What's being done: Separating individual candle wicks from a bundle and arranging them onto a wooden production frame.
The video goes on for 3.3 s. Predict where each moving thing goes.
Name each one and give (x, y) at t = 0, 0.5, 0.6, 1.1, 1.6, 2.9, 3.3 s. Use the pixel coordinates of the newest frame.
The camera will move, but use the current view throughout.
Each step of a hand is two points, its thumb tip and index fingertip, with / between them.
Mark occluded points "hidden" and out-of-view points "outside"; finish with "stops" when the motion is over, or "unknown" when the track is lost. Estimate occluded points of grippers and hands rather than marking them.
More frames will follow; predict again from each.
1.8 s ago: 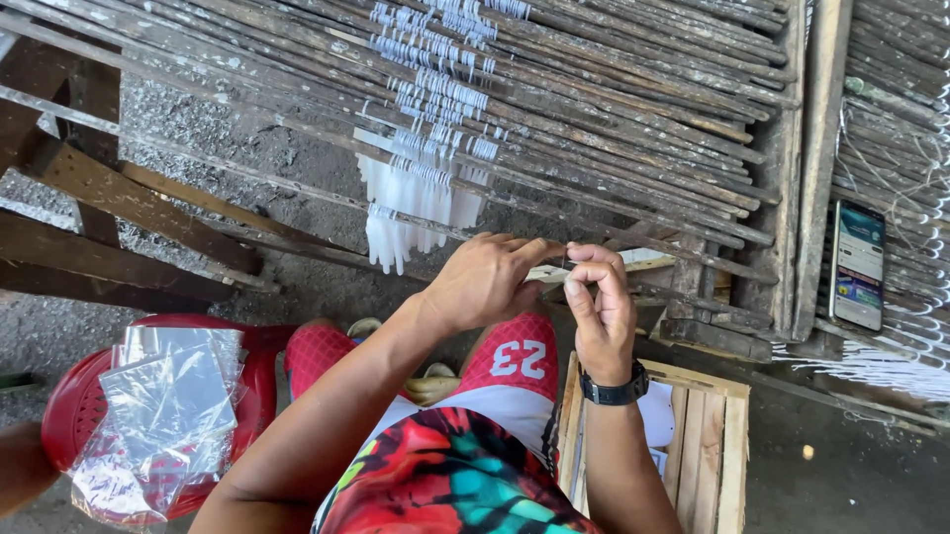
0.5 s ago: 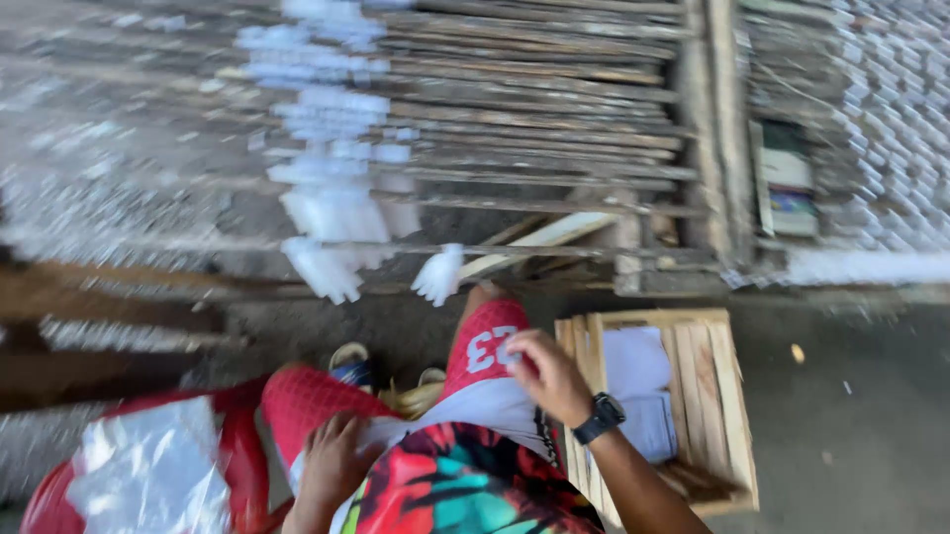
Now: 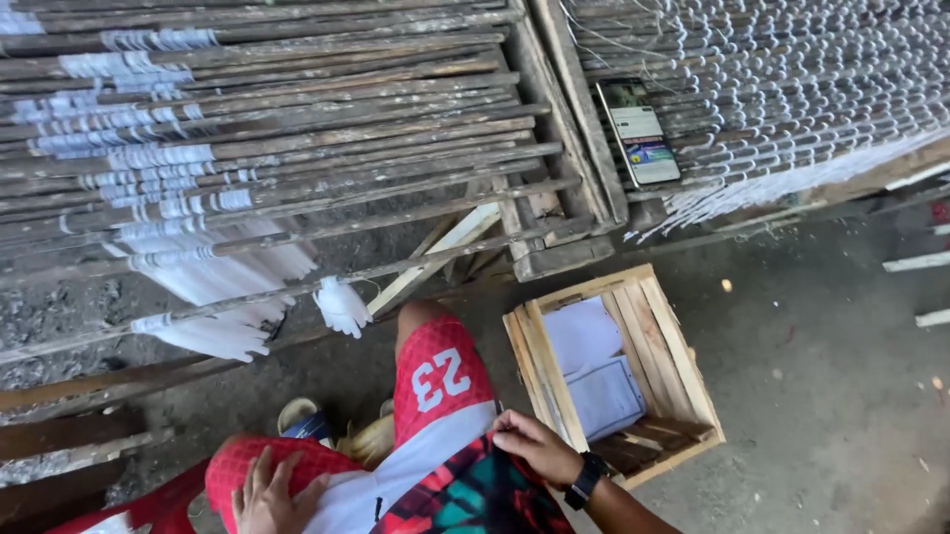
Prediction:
left hand: (326, 476)/(299, 454) outside outside outside outside (258, 514)/(237, 523) (282, 508)/(204, 505)
right hand: (496, 436)/(497, 437) (458, 424)/(465, 411) (420, 396)/(416, 378) (450, 447)/(447, 401) (435, 430)/(431, 390) unknown

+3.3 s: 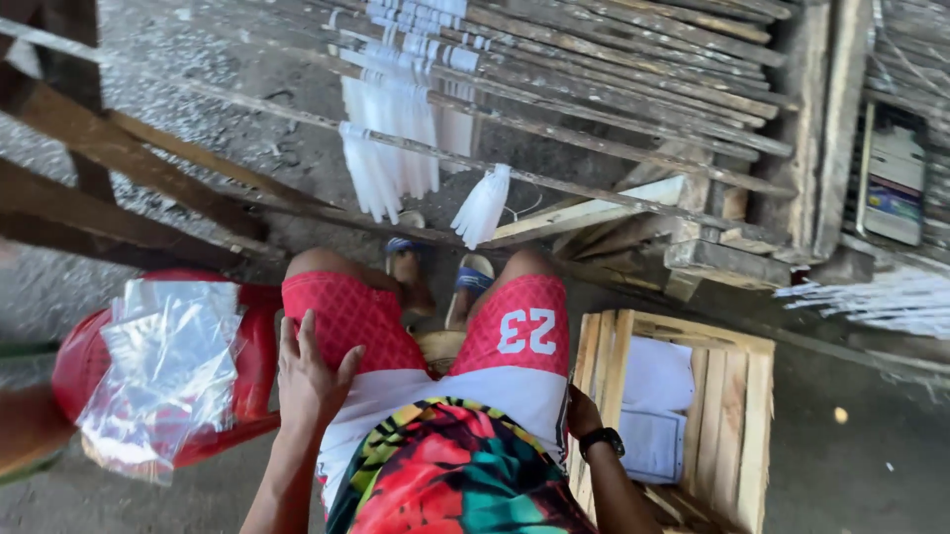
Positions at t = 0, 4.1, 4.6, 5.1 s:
right hand: (574, 441)/(569, 433) outside outside (431, 283)/(432, 285)

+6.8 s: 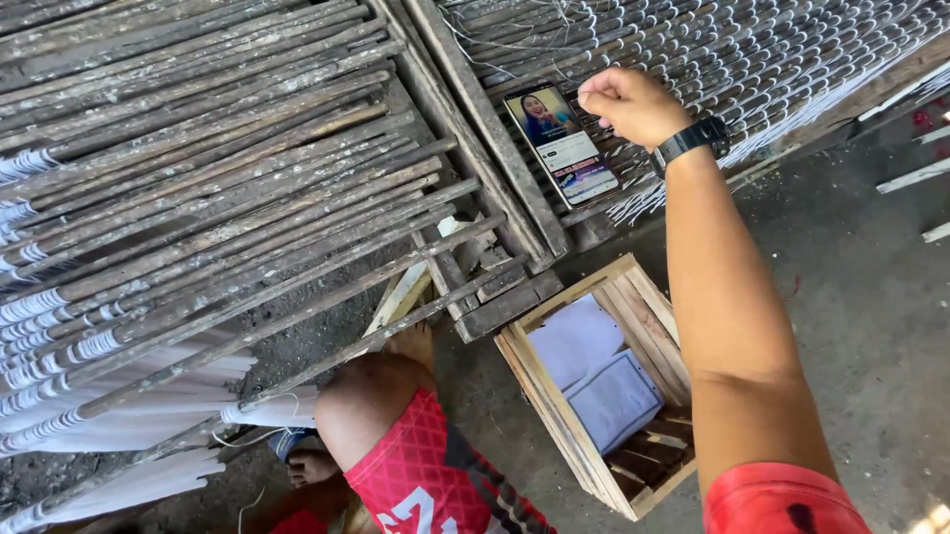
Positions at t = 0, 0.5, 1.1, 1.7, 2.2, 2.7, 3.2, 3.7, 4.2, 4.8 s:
thin white wick string: hidden hidden (331, 477) (370, 460) (311, 499) (323, 456) (314, 470) (317, 489) (289, 519) outside
right hand: (583, 99)/(582, 100) (586, 91)/(589, 83) (323, 533)/(313, 527) (382, 427)/(374, 431) (342, 485)/(344, 483) (328, 452)/(325, 451) (314, 466)/(319, 463) (308, 489)/(313, 484) (284, 515)/(292, 508) (143, 513)/(125, 509)

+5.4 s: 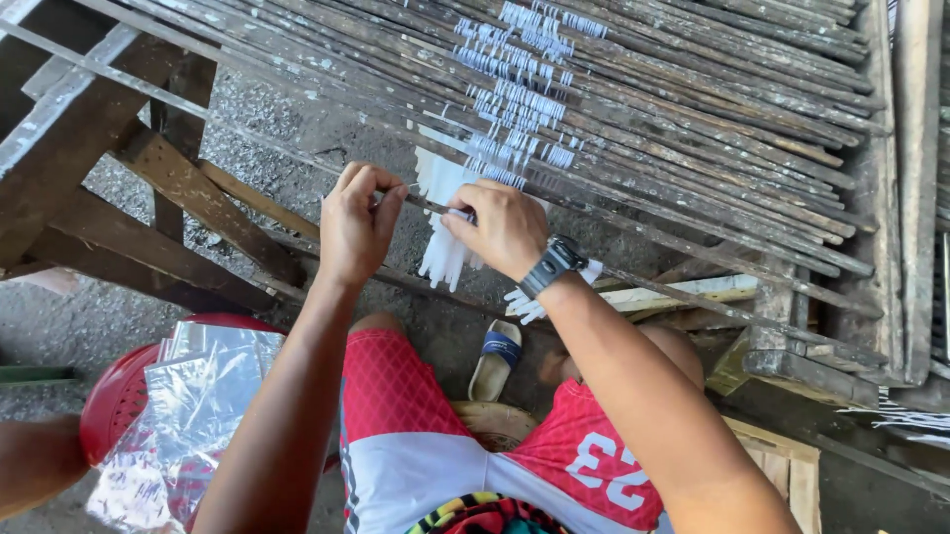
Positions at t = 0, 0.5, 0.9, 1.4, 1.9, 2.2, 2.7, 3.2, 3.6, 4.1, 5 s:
thin white wick string: (407, 193) (407, 195) (401, 194) (404, 197) (388, 202) (352, 306) (381, 311) (378, 297) (368, 296) (343, 301) (341, 335)
left hand: (399, 184)/(395, 189) (410, 187)/(405, 194) (409, 186)/(406, 191) (409, 188)/(405, 194) (403, 194)/(398, 199) (402, 200)/(397, 204) (402, 197)/(398, 205) (404, 198)/(399, 208) (400, 201)/(394, 206) (405, 209)/(400, 213) (410, 203)/(406, 208)
right hand: (452, 220)/(454, 210) (470, 212)/(471, 218) (442, 206)/(467, 229) (458, 200)/(464, 204) (467, 199)/(479, 197) (463, 197)/(483, 214) (437, 205)/(470, 237) (461, 202)/(469, 218) (454, 195)/(468, 191) (457, 201)/(481, 210) (455, 200)/(473, 219)

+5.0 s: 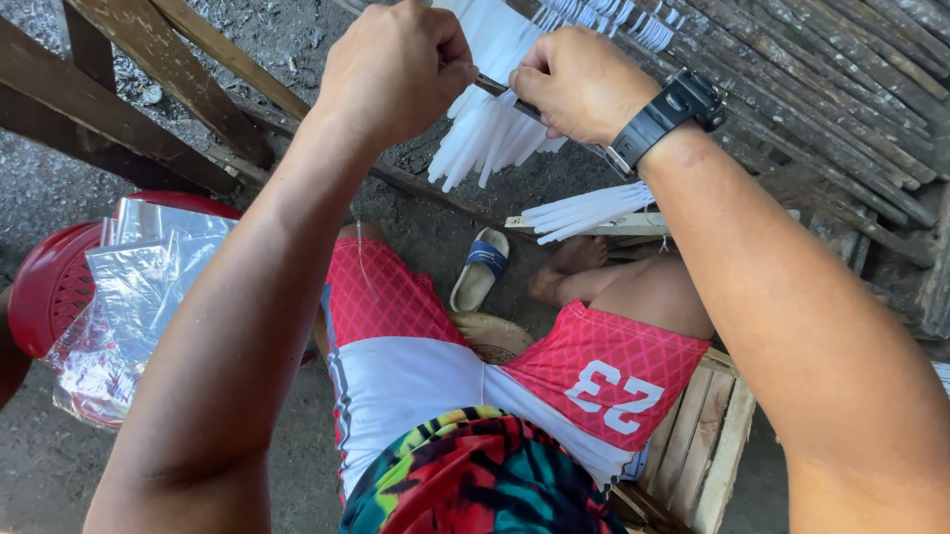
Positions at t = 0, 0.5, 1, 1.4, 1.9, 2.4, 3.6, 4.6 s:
thin white wick string: (359, 237) (496, 88) (504, 90) (495, 88) (441, 94) (497, 58) (566, 18) (649, 13)
left hand: (459, 70)/(452, 76) (465, 72)/(468, 86) (489, 78)/(479, 79) (496, 98)/(476, 68) (424, 114)/(416, 97) (410, 27)/(399, 37) (550, 39)/(541, 13) (613, 33)/(604, 33)
right hand: (518, 75)/(539, 104) (517, 71)/(539, 105) (524, 75)/(531, 105) (518, 71)/(523, 84) (516, 82)/(526, 87) (593, 30)/(586, 40) (589, 4)/(571, 1) outside

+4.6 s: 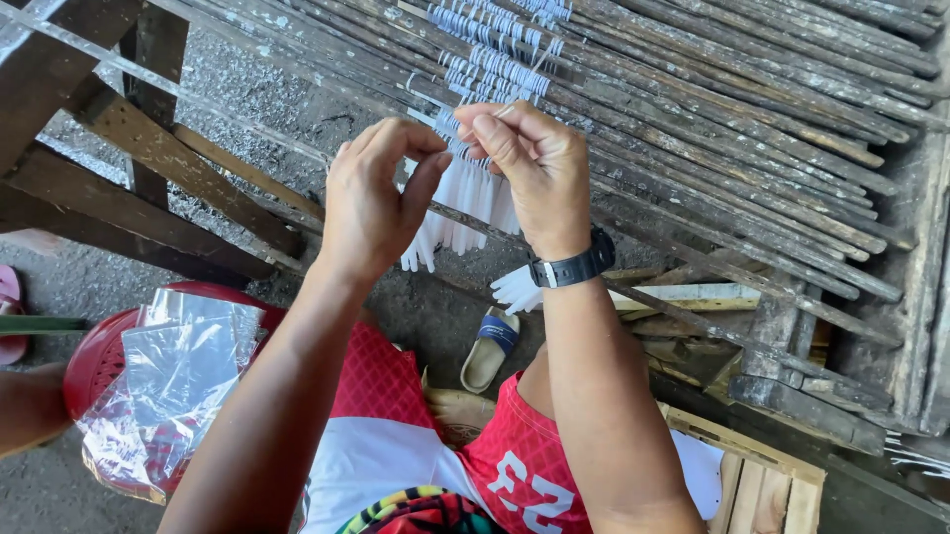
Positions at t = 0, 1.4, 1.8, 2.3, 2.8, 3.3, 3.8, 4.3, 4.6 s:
thin white wick string: (463, 136) (503, 137) (532, 126) (469, 204) (419, 266) (422, 227) (449, 211) (443, 198) (432, 192)
left hand: (446, 152)/(436, 153) (486, 155)/(472, 144) (529, 143)/(518, 133) (449, 186)/(441, 196) (416, 332)/(421, 319) (405, 232)/(417, 236) (446, 200)/(444, 199) (431, 188)/(434, 212) (419, 179)/(426, 199)
right hand: (479, 117)/(463, 119) (531, 118)/(513, 115) (540, 120)/(535, 129) (503, 188)/(479, 199) (426, 262)/(418, 259) (438, 232)/(434, 232) (457, 210)/(454, 213) (462, 189)/(460, 184) (437, 199)/(445, 192)

